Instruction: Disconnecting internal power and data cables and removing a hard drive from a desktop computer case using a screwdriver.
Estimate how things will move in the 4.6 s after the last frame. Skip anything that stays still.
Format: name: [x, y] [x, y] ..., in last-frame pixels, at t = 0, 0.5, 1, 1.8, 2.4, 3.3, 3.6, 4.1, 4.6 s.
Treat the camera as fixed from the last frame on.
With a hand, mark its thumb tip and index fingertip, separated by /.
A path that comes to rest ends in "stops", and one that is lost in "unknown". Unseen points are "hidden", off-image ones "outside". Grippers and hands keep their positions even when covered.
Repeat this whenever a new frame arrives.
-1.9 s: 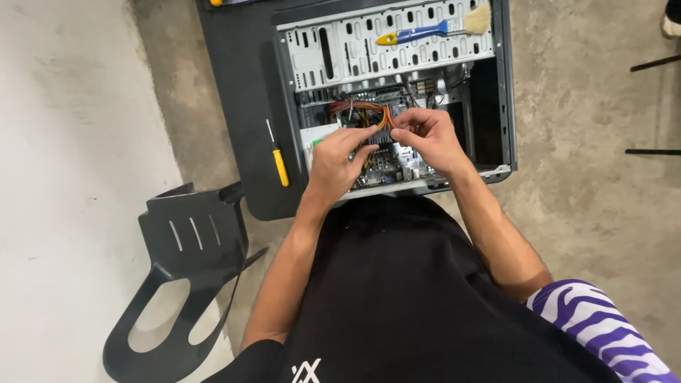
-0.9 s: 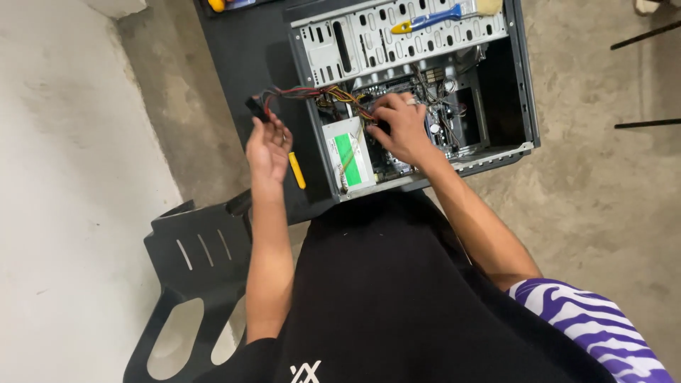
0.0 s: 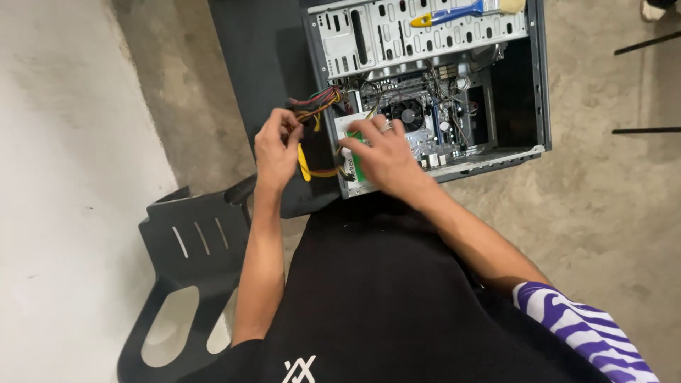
bunch of thin black wires: [449, 106] [449, 106] [449, 106] [451, 107] [454, 102] [453, 125] [461, 124] [466, 89] [466, 87]
left hand: [297, 127]/[293, 126] [318, 158]/[321, 136] [318, 157]/[314, 150] [406, 134]/[416, 131] [443, 101]/[455, 94] [459, 100]/[463, 90] [458, 99]/[463, 86] [455, 90]/[457, 81] [459, 84]/[460, 77]
right hand: [362, 148]/[342, 142] [306, 164]/[302, 161] [424, 133]/[417, 125] [449, 116]/[466, 108] [447, 113]/[463, 104] [452, 145]/[455, 137] [456, 154]/[466, 143] [454, 97]/[468, 97] [458, 98]/[462, 99]

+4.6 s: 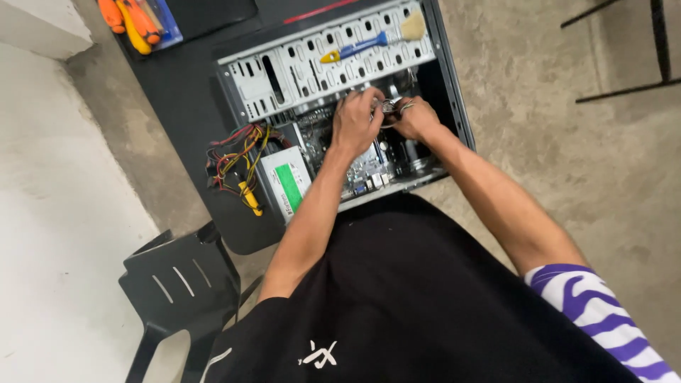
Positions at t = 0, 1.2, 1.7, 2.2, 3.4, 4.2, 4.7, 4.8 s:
bunch of thin black wires: [390, 109] [391, 141] [389, 141] [385, 138] [384, 121] hidden hidden hidden
left hand: [382, 108]/[381, 101] [344, 89]/[328, 77] [332, 83]/[312, 76] [330, 97]/[302, 92] [269, 166]/[268, 150] [272, 167]/[269, 156] stops
right hand: [391, 116]/[397, 116] [380, 144]/[378, 139] [380, 147]/[376, 144] [377, 145]/[374, 140] [387, 127]/[388, 116] [305, 142]/[307, 141] [334, 157]/[333, 152] [340, 165]/[327, 154]

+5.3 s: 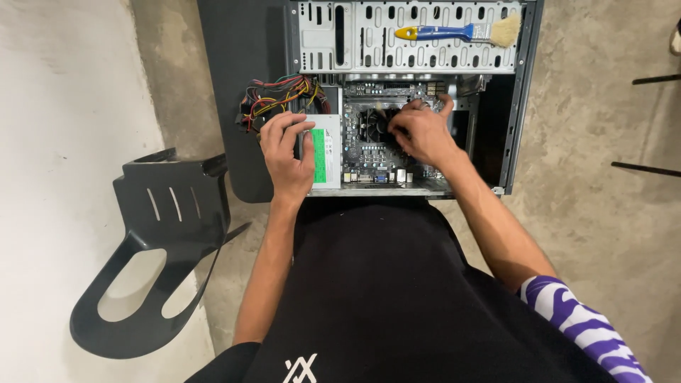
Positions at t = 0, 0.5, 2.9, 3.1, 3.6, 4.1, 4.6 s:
yellow-handled screwdriver: [269, 153] [269, 153] [201, 190] [217, 170] [430, 135] [554, 86] [514, 18]
blue and yellow paintbrush: [458, 33] [458, 33] [419, 26] [379, 22] stops
left hand: [306, 130]/[313, 125] [379, 153]/[386, 131] [218, 200]/[206, 197] [242, 194]/[213, 176] [461, 162]/[425, 97] [486, 87]/[482, 56] [510, 44]/[508, 34]
right hand: [395, 135]/[395, 131] [392, 137]/[395, 134] [415, 30]/[420, 18] [386, 77]/[400, 53] [451, 167]/[457, 149] [602, 94]/[602, 77] [564, 17]/[577, 11]

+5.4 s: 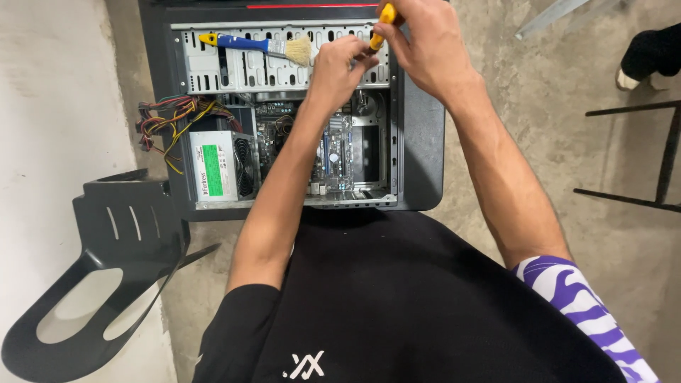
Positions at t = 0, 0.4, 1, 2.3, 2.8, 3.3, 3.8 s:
yellow-handled screwdriver: [379, 35] [423, 96] hidden hidden hidden hidden hidden
blue and yellow paintbrush: [255, 45] [252, 57] [281, 86] hidden [233, 39] [239, 45] [293, 48]
left hand: [375, 60]/[375, 51] [273, 60]/[277, 43] [256, 66]/[235, 40] [203, 39]/[202, 45] [182, 38]/[188, 37] [137, 59]/[152, 61] [126, 107]/[137, 104]
right hand: [380, 21]/[389, 18] [431, 104]/[435, 105] [287, 120]/[274, 86] unknown

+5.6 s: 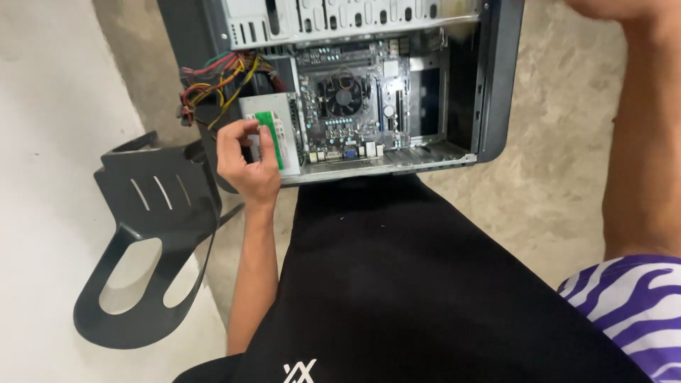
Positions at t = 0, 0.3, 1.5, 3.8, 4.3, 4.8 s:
blue and yellow paintbrush: hidden hidden [231, 15] [302, 117] [371, 24] [482, 40]
left hand: [259, 124]/[254, 123] [268, 119]/[265, 118] [227, 138]/[224, 135] unknown
right hand: [481, 16]/[473, 20] [468, 28]/[483, 34] [231, 31]/[230, 35] [299, 136]/[296, 133] [372, 32]/[369, 32] [462, 56]/[471, 53]

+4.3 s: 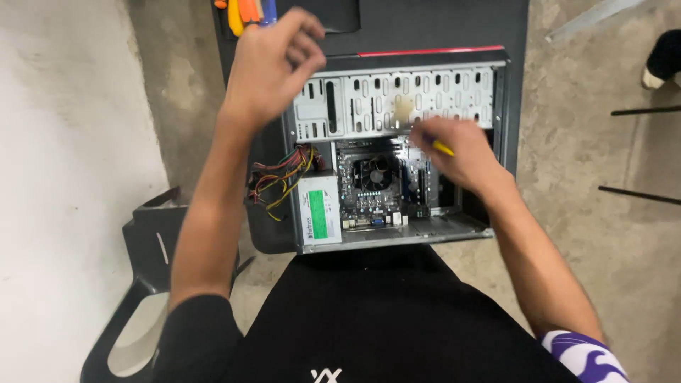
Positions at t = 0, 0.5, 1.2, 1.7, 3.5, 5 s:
yellow-handled screwdriver: hidden hidden hidden hidden [508, 105] [485, 106]
blue and yellow paintbrush: [422, 130] [508, 144] [238, 233] hidden hidden hidden
left hand: [324, 60]/[320, 41] [366, 202]/[365, 193] [247, 239]/[236, 237] [278, 222]/[266, 214] [456, 129]/[446, 113] [454, 129]/[448, 120]
right hand: [423, 135]/[420, 135] [493, 154]/[499, 152] [539, 177]/[540, 180] [487, 177]/[484, 177] [511, 96]/[520, 94] [481, 98]/[511, 96]

